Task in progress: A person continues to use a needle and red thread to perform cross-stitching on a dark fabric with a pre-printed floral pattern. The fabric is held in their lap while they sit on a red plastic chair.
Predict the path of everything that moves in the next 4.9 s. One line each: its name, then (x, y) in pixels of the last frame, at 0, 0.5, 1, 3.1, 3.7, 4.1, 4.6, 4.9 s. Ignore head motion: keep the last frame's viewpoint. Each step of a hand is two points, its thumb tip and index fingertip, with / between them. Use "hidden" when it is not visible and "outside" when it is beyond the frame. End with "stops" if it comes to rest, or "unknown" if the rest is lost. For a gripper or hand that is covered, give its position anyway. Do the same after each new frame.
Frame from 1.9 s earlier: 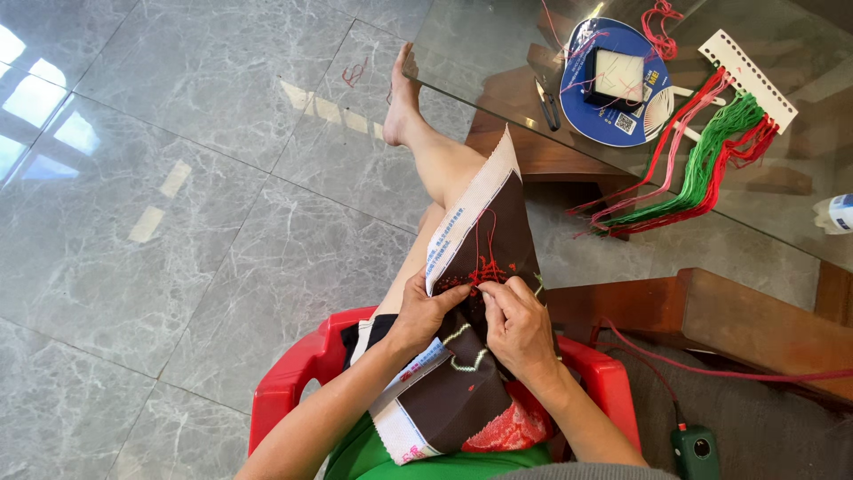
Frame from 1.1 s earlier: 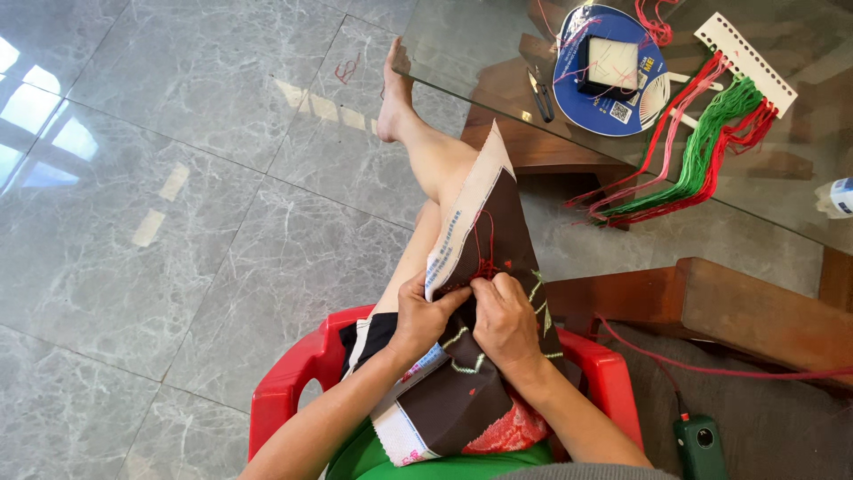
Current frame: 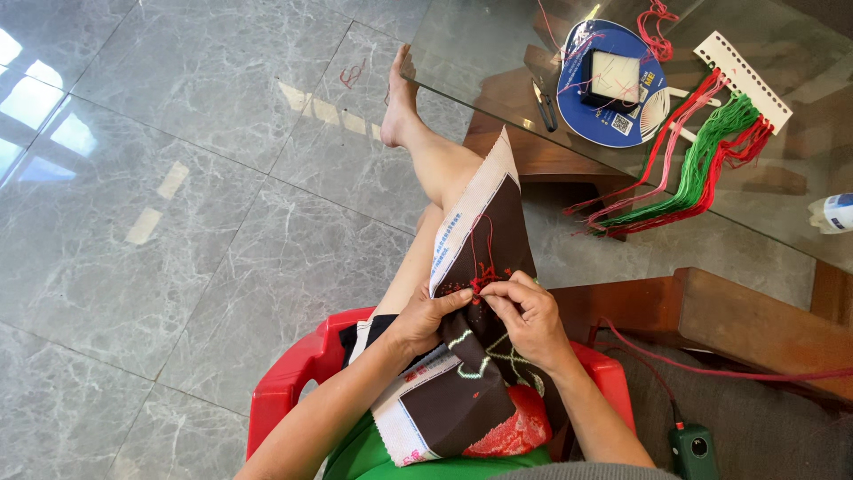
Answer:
needle with red thread: (478, 293) (481, 293) (469, 286) (641, 404) (564, 349) (595, 266) (484, 291) (471, 289)
left hand: (479, 291)/(472, 276) (485, 297)/(478, 282) (466, 271)/(463, 275) (465, 283)/(462, 263) (467, 296)/(461, 265) (463, 295)/(456, 264) (475, 294)/(461, 266) (475, 292)/(462, 267)
right hand: (487, 296)/(479, 294) (482, 294)/(497, 284) (462, 305)/(448, 291) outside/(729, 473) (581, 375)/(568, 361) (651, 285)/(644, 279) (498, 292)/(489, 291) (492, 292)/(476, 290)

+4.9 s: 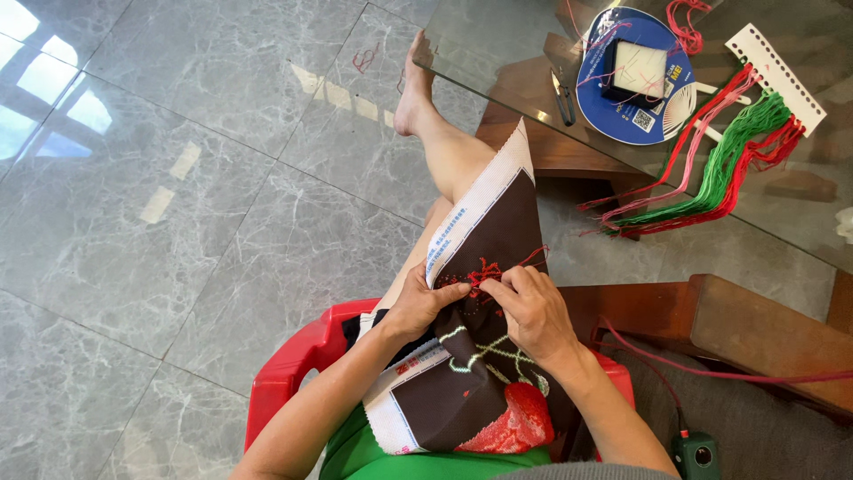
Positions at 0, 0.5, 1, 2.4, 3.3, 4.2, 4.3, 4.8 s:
dark floral cross-stitch fabric: (480, 308) (481, 308) (478, 311) (476, 311) (480, 313) (484, 308) (486, 302) (489, 234)
needle with red thread: (478, 285) (477, 284) (474, 283) (476, 279) (476, 286) (477, 285) (476, 279) (584, 233)
left hand: (482, 289)/(470, 263) (480, 287)/(469, 262) (477, 288)/(467, 265) (474, 282)/(466, 257) (477, 301)/(481, 274) (480, 304)/(482, 294) (479, 291)/(481, 285) (561, 252)/(557, 225)
right hand: (500, 289)/(484, 287) (504, 289)/(485, 287) (491, 284)/(483, 288) (489, 288)/(481, 289) (496, 283)/(499, 306) (491, 283)/(495, 295) (491, 270)/(492, 288) (636, 233)/(588, 234)

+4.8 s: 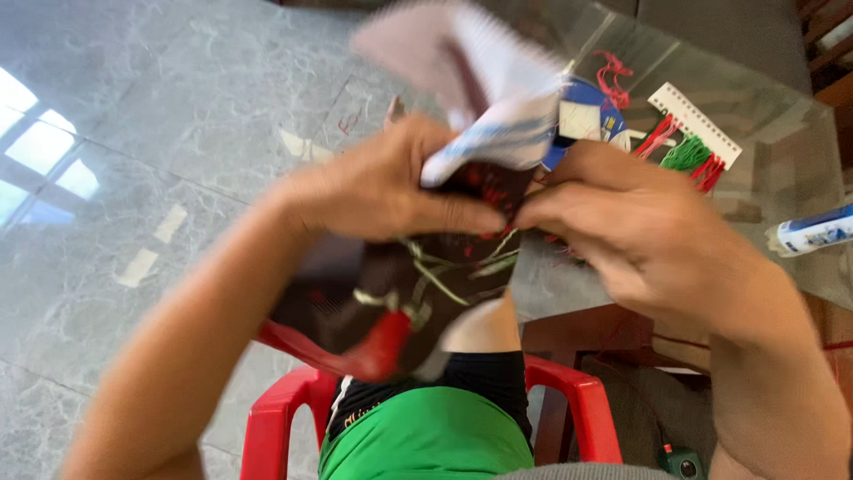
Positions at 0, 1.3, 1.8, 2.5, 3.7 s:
dark floral cross-stitch fabric: (446, 227) (478, 360) (472, 368) (471, 380) (457, 385)
needle with red thread: (516, 221) (525, 349) (517, 360) (512, 374) (491, 374)
left hand: (498, 233)/(496, 217) (518, 356)/(529, 328) (514, 368)/(540, 330) (511, 378)/(514, 343) (481, 372)/(499, 336)
right hand: (551, 218)/(518, 222) (545, 348)/(526, 353) (535, 357)/(521, 367) (521, 366)/(517, 380) (506, 372)/(488, 376)

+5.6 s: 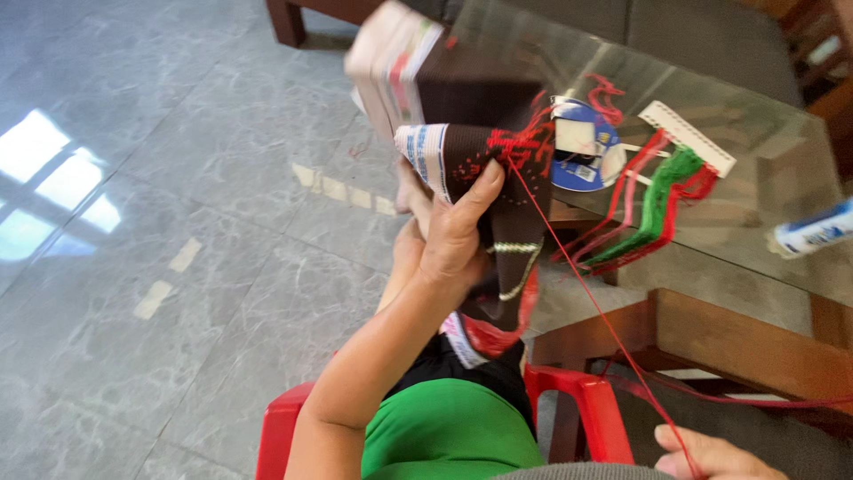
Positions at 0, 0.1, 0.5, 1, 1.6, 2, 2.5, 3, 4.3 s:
dark floral cross-stitch fabric: (477, 167) (506, 173) (480, 333) (476, 339) (487, 354) (484, 360) (482, 360) stops
needle with red thread: hidden (688, 458) (550, 364) (556, 345) (526, 290) (483, 325) stops
left hand: (489, 169)/(417, 150) (502, 175)/(405, 158) (445, 296)/(435, 280) (448, 317)/(446, 294) (476, 335)/(468, 325) (470, 345)/(472, 327) (469, 345)/(471, 327) (470, 344)/(472, 332) (467, 320)/(458, 310)

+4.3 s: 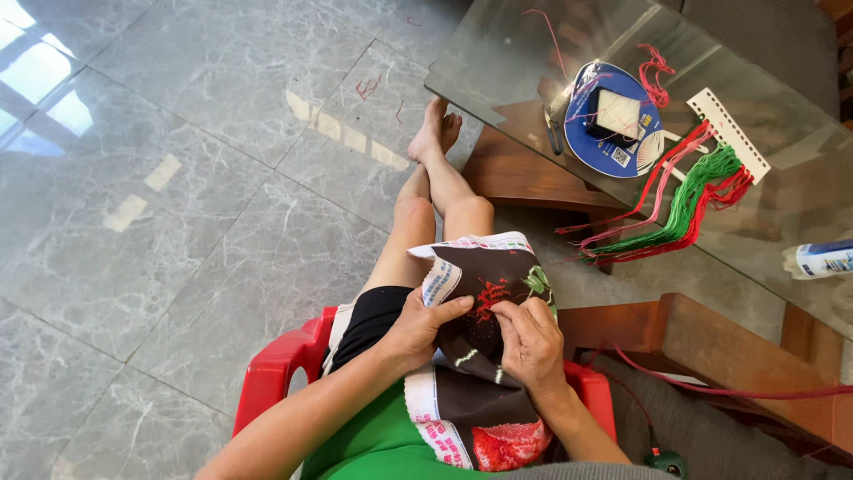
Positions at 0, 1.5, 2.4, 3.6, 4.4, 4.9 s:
dark floral cross-stitch fabric: (480, 344) (482, 351) (481, 346) (457, 184) (447, 260) (464, 260)
left hand: (477, 298)/(467, 286) (483, 316)/(479, 297) (477, 304)/(475, 292) (436, 146)/(452, 141) (407, 273)/(418, 264) (397, 310)/(401, 289)
right hand: (501, 311)/(493, 309) (502, 316)/(490, 319) (503, 315)/(497, 314) (447, 270)/(509, 223) (445, 348)/(482, 287) (538, 314)/(519, 307)

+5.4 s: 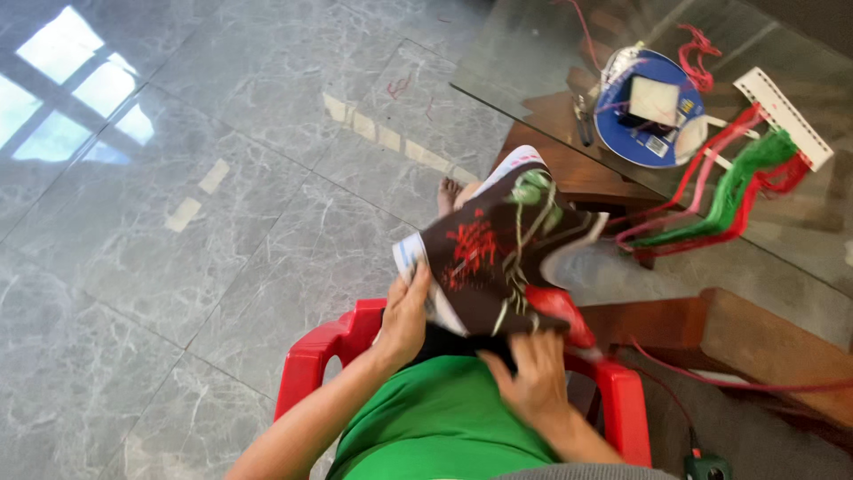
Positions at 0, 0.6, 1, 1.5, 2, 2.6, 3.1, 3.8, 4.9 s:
dark floral cross-stitch fabric: (496, 256) (493, 221) (485, 240) (478, 262) (481, 257) (480, 259) (476, 262) (476, 262) (487, 269)
needle with red thread: hidden hidden hidden hidden (472, 260) (460, 287) (455, 300) (459, 296) hidden
left hand: (425, 266)/(441, 251) (418, 235)/(432, 223) (403, 228)/(410, 225) (437, 285)/(440, 265) (446, 277)/(443, 261) (455, 281)/(449, 261) (453, 279)/(450, 265) (455, 281)/(455, 274) (456, 281)/(449, 260)
right hand: (479, 352)/(509, 331) (466, 276)/(490, 246) (537, 322)/(519, 299) (474, 343)/(471, 315) (480, 275)/(474, 260) (469, 286)/(454, 268) (459, 317)/(453, 312) (464, 307)/(460, 298) unknown

